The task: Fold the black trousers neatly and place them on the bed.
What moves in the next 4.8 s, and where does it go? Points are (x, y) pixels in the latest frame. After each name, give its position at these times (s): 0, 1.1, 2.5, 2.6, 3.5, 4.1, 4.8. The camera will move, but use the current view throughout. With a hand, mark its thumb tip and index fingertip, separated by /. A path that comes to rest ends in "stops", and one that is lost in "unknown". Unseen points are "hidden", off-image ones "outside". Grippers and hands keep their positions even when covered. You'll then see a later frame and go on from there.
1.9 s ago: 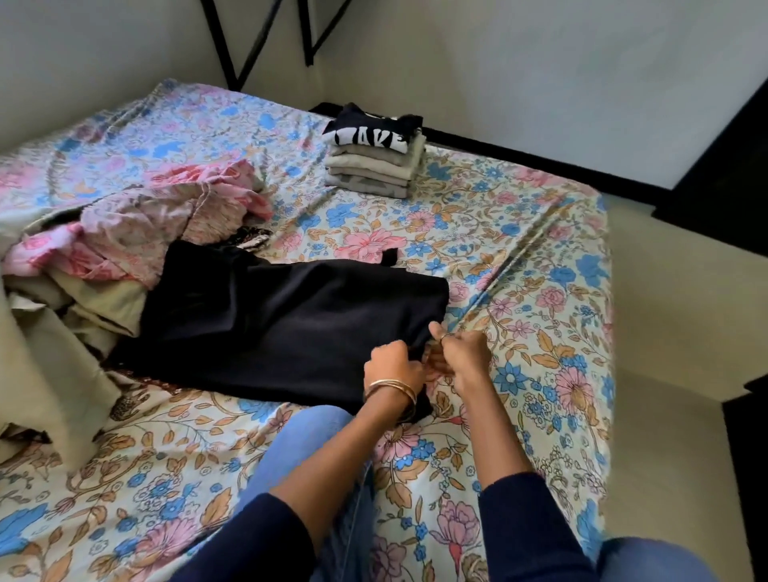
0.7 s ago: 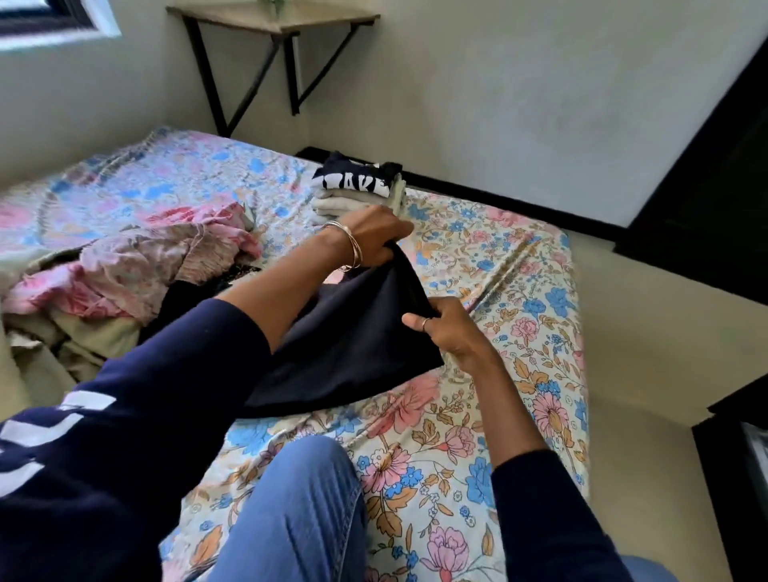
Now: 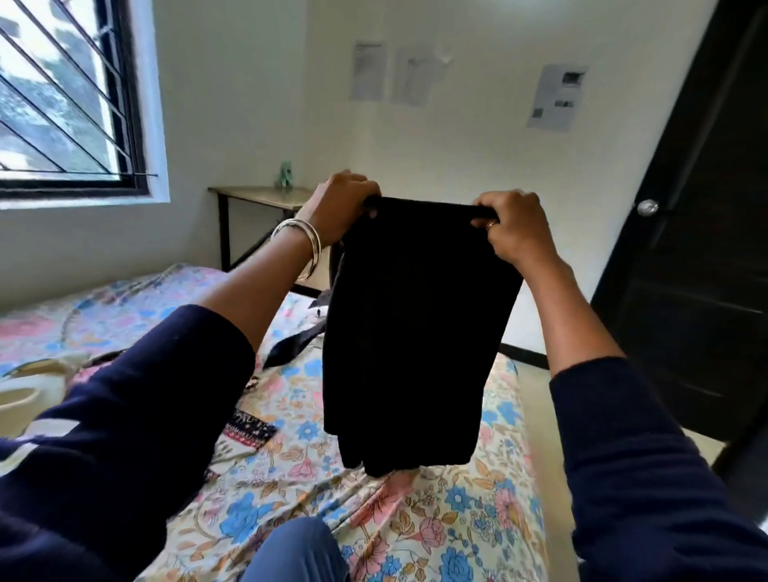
black trousers: (410, 330) (446, 349) (421, 467) (422, 472) (432, 468) (428, 473) (426, 477)
left hand: (369, 211)/(372, 205) (416, 225)/(415, 211) (414, 461)/(411, 452) (406, 492)/(403, 465) (385, 548)/(403, 496) (384, 420)/(394, 418) (404, 571)/(414, 524)
right hand: (482, 218)/(474, 207) (531, 238)/(530, 221) (416, 478)/(424, 456) (428, 497)/(435, 465) (438, 554)/(438, 499) (455, 448)/(453, 430) (468, 555)/(446, 524)

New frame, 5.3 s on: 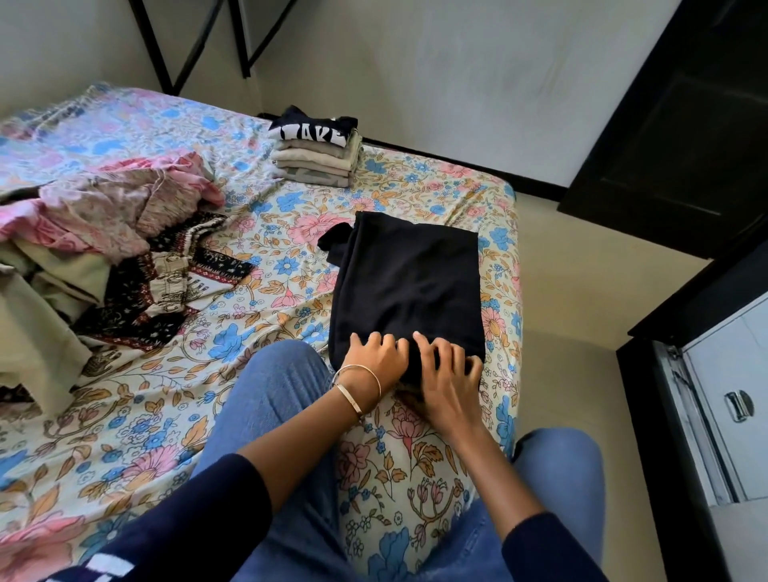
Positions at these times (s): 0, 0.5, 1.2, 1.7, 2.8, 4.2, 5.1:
black trousers: (408, 298) (431, 209) (465, 214) (432, 265) (428, 282) stops
left hand: (384, 366)/(384, 359) (406, 178)/(412, 142) (450, 10)/outside (405, 188)/(414, 173) (353, 320)/(339, 309) (360, 313)/(350, 313) (363, 331)/(364, 329)
right hand: (414, 387)/(424, 342) (484, 179)/(475, 158) (582, 27)/(569, 6) (468, 202)/(463, 194) (371, 304)/(380, 306) (439, 370)/(440, 330) (489, 360)/(455, 343)

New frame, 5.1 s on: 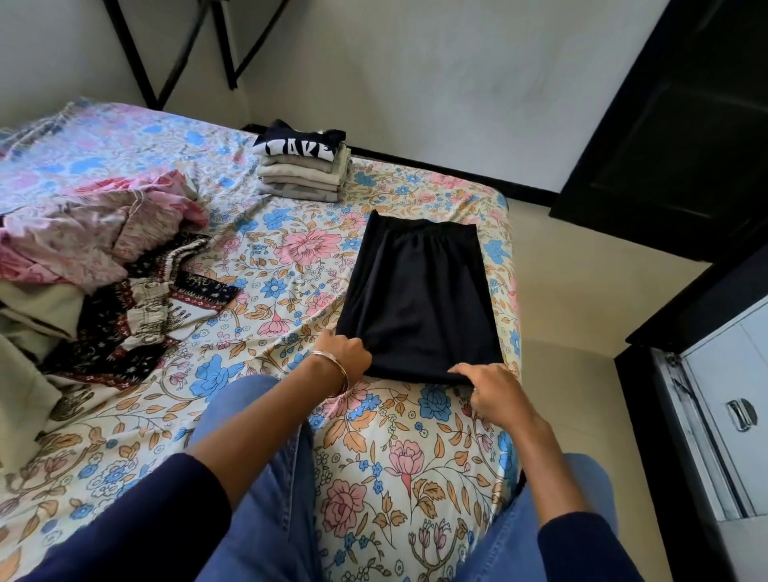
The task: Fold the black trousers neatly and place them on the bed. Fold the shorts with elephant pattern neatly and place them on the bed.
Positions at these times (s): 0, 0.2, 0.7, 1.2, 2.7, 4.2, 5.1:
black trousers: (420, 300) (421, 324) (426, 278) (413, 269) (394, 188) (380, 180) (380, 180)
elephant pattern shorts: (142, 314) (142, 314) (142, 314) (142, 314) (142, 314) (152, 319) outside
left hand: (354, 360)/(356, 357) (337, 373)/(341, 370) (361, 233)/(359, 229) (357, 224)/(349, 232) (369, 204)/(354, 181) (86, 134)/(116, 142) unknown
right hand: (488, 386)/(452, 368) (486, 389)/(474, 399) (472, 241)/(480, 247) (416, 250)/(427, 241) (410, 190)/(423, 198) (145, 233)/(152, 197) outside

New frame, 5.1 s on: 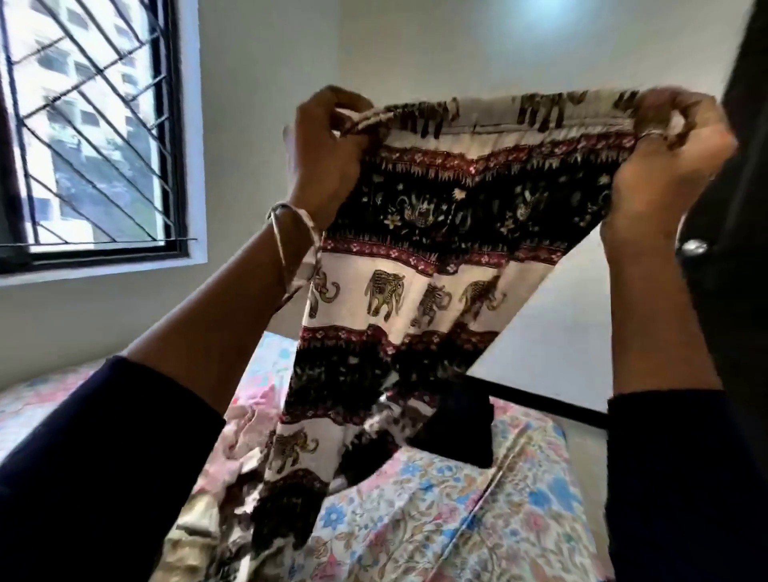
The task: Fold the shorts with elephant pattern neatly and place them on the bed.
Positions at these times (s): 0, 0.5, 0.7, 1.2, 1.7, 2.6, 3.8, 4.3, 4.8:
elephant pattern shorts: (402, 300) (441, 466) (448, 480) (431, 530) (447, 546) (387, 523) (411, 482) (413, 370) (416, 401)
left hand: (385, 132)/(375, 120) (391, 313)/(387, 301) (383, 333)/(381, 313) (373, 414)/(383, 388) (453, 455)/(437, 451) (397, 378)/(412, 383) (477, 293)/(480, 272) (393, 138)/(390, 115) (451, 143)/(440, 134)
right hand: (646, 120)/(635, 110) (567, 330)/(573, 322) (591, 378)/(582, 352) (540, 410)/(541, 387) (501, 402)/(495, 385) (383, 449)/(433, 413) (461, 373)/(481, 326) (531, 385)/(541, 403) (441, 506)/(442, 465)

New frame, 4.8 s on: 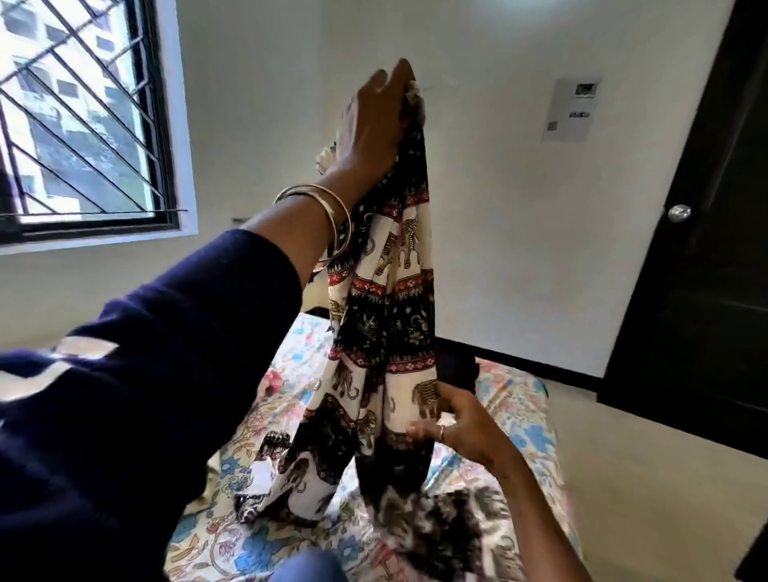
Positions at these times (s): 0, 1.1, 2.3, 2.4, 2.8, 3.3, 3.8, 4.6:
elephant pattern shorts: (382, 342) (350, 363) (353, 356) (361, 351) (387, 326) (351, 366) (357, 369) (356, 351)
left hand: (411, 102)/(402, 94) (383, 156)/(388, 136) (361, 131)/(356, 114) (350, 121)/(345, 103) (332, 109)/(333, 80) (391, 126)/(383, 115) (395, 141)/(387, 129) (339, 134)/(340, 124)
right hand: (406, 432)/(408, 401) (351, 432)/(362, 394) (351, 435)/(362, 440) (362, 433)/(372, 435) (467, 374)/(473, 372) (332, 485)/(321, 472) (323, 428)/(354, 428) (420, 429)/(425, 423)

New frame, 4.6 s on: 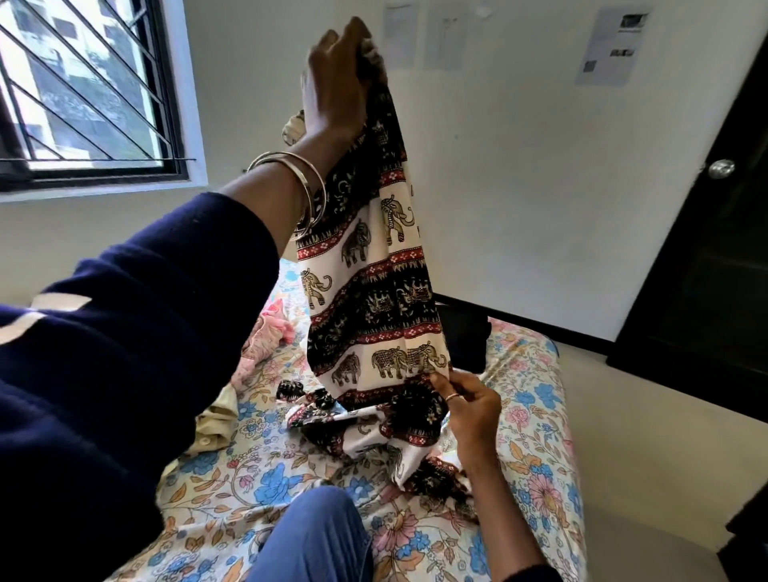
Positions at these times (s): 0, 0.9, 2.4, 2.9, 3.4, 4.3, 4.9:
elephant pattern shorts: (372, 300) (493, 335) (373, 407) (387, 417) (378, 446) (368, 444) (360, 440)
left hand: (357, 57)/(358, 46) (374, 210)/(377, 192) (225, 330)/(223, 313) unknown
right hand: (434, 380)/(439, 375) (630, 359)/(628, 348) (373, 481)/(361, 469) (382, 464)/(371, 457) (397, 424)/(391, 419) (393, 350)/(396, 352) (501, 442)/(502, 442)

